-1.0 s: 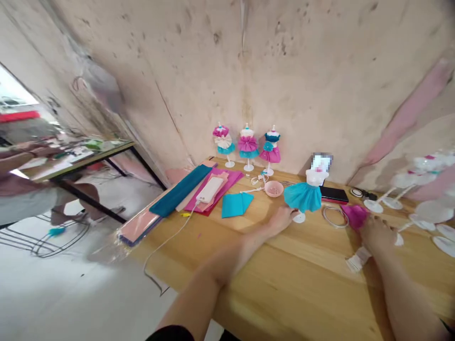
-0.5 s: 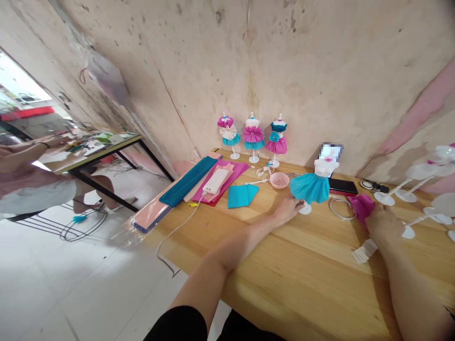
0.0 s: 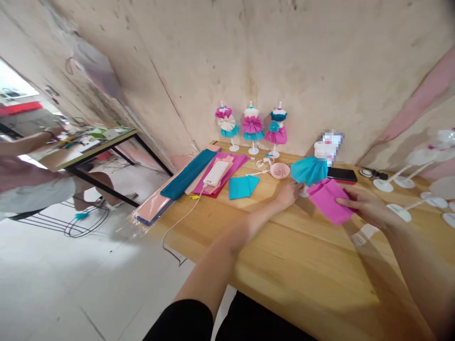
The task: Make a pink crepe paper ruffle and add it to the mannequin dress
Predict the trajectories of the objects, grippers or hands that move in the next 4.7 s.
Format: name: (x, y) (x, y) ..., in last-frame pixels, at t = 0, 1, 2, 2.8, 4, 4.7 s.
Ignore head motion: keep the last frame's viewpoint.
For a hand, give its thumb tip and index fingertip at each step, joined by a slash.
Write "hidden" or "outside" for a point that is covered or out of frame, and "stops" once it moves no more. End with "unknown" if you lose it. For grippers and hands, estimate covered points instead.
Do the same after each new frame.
long pink crepe paper strip: (331, 201) (322, 221) (322, 214) (317, 239) (315, 242) (300, 227)
left hand: (303, 188)/(303, 190) (315, 219)/(316, 208) (306, 213)/(307, 202) (295, 210)/(297, 188) (285, 200)/(278, 199) (275, 187)/(273, 180)
right hand: (335, 197)/(330, 190) (329, 234)/(332, 213) unknown

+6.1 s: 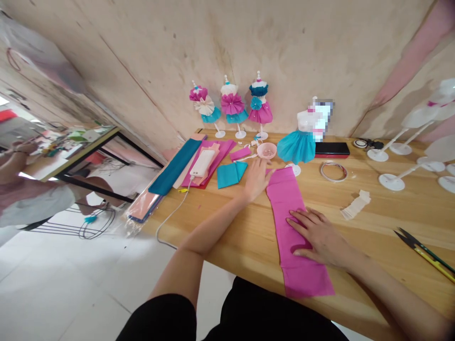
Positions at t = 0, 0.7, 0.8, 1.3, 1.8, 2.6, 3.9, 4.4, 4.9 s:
long pink crepe paper strip: (294, 230) (291, 228) (291, 229) (289, 226) (288, 225) (287, 224) (285, 211) stops
left hand: (276, 175)/(275, 168) (276, 244)/(289, 228) (268, 240)/(277, 229) (296, 253)/(293, 216) (291, 272)/(302, 246) (279, 267)/(287, 238) (282, 233)/(276, 237) (278, 238)/(280, 213) (276, 238)/(278, 210)
right hand: (297, 253)/(287, 221) (294, 253)/(286, 219) (295, 253)/(286, 219) (293, 253)/(287, 220) (294, 253)/(287, 220) (289, 250)/(286, 216) (309, 241)/(307, 222) (306, 235)/(315, 209) (302, 232)/(312, 209)

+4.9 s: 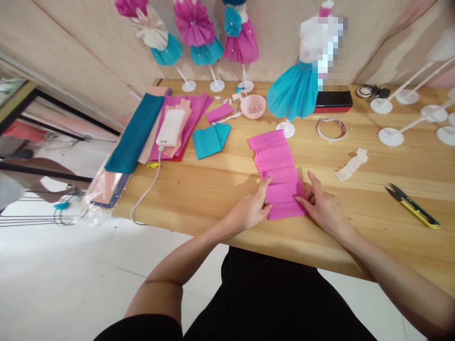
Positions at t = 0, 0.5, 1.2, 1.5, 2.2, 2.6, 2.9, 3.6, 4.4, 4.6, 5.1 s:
left hand: (271, 207)/(272, 177) (272, 189)/(273, 176) (275, 193)/(269, 186) (275, 193)/(269, 186) (275, 192)/(269, 186) (275, 193)/(268, 186) (275, 194)/(268, 187) (276, 196)/(272, 188) (262, 191)/(276, 189) (262, 177)/(270, 175) (273, 178)/(270, 178)
right hand: (298, 198)/(309, 172) (298, 198)/(307, 174) (298, 200)/(306, 176) (299, 199)/(306, 176) (282, 249)/(269, 214) (285, 257)/(271, 222) (286, 258)/(271, 221) (311, 221)/(290, 213) (298, 187)/(294, 177) (297, 183)/(297, 169) (296, 184)/(300, 165)

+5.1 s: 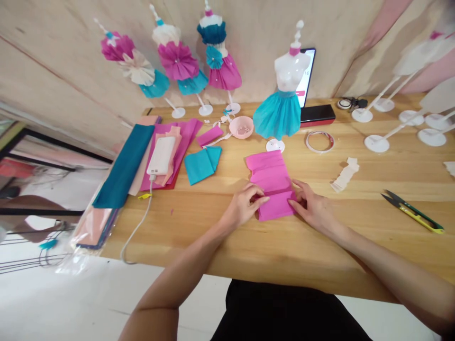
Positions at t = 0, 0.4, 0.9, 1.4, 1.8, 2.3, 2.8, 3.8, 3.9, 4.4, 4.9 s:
left hand: (268, 199)/(265, 199) (265, 198)/(264, 201) (266, 198)/(264, 202) (265, 198)/(269, 196) (269, 209)/(280, 196) (263, 208)/(278, 199) (268, 214)/(268, 200) (266, 207)/(267, 205) (266, 203)/(267, 201) (268, 205)/(264, 183) (265, 195)/(259, 178)
right hand: (293, 201)/(293, 181) (294, 202)/(296, 182) (294, 203)/(295, 182) (293, 204)/(294, 182) (280, 249)/(265, 221) (281, 265)/(263, 226) (286, 230)/(277, 200) (291, 209)/(285, 191) (291, 206)/(288, 189) (299, 202)/(298, 187) (300, 200)/(303, 180)

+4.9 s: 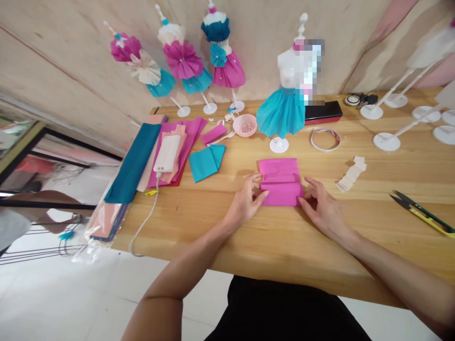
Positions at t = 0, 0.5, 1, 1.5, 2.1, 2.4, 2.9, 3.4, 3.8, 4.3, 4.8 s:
long pink crepe paper strip: (280, 184) (280, 184) (280, 182) (280, 185) (281, 188) (275, 205) (277, 204) (276, 201) (275, 201) (273, 196) (275, 195)
left hand: (267, 194)/(262, 177) (265, 198)/(266, 182) (283, 208)/(289, 191) (287, 233)/(286, 192) (289, 225)/(290, 189) (287, 222)/(291, 190) (284, 187)/(289, 164) (271, 182)/(273, 166) (277, 244)/(273, 212) (260, 219)/(271, 208) (262, 204)/(261, 190)
right hand: (302, 200)/(306, 179) (302, 200)/(304, 179) (301, 199)/(302, 179) (284, 225)/(284, 192) (286, 234)/(283, 198) (287, 254)/(280, 216) (287, 256)/(280, 216) (287, 251)/(279, 215) (286, 242)/(278, 212) (287, 229)/(282, 202) (296, 202)/(298, 181)

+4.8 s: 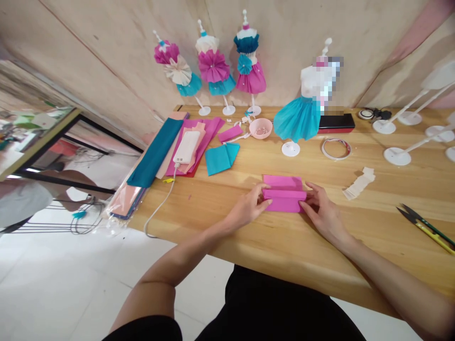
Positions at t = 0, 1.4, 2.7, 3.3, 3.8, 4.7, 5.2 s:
long pink crepe paper strip: (284, 194) (286, 194) (285, 197) (284, 200) (285, 198) (315, 202) (319, 207)
left hand: (270, 201)/(270, 189) (275, 208)/(290, 198) (269, 203)/(278, 198) (270, 198)/(269, 183) (291, 234)/(293, 196) (317, 200)/(322, 199) (320, 206)/(321, 208)
right hand: (303, 203)/(307, 184) (305, 203)/(311, 181) (300, 208)/(295, 191) (302, 200)/(306, 180) (303, 199)/(304, 181) (334, 194)/(325, 194) (331, 198)/(324, 199)

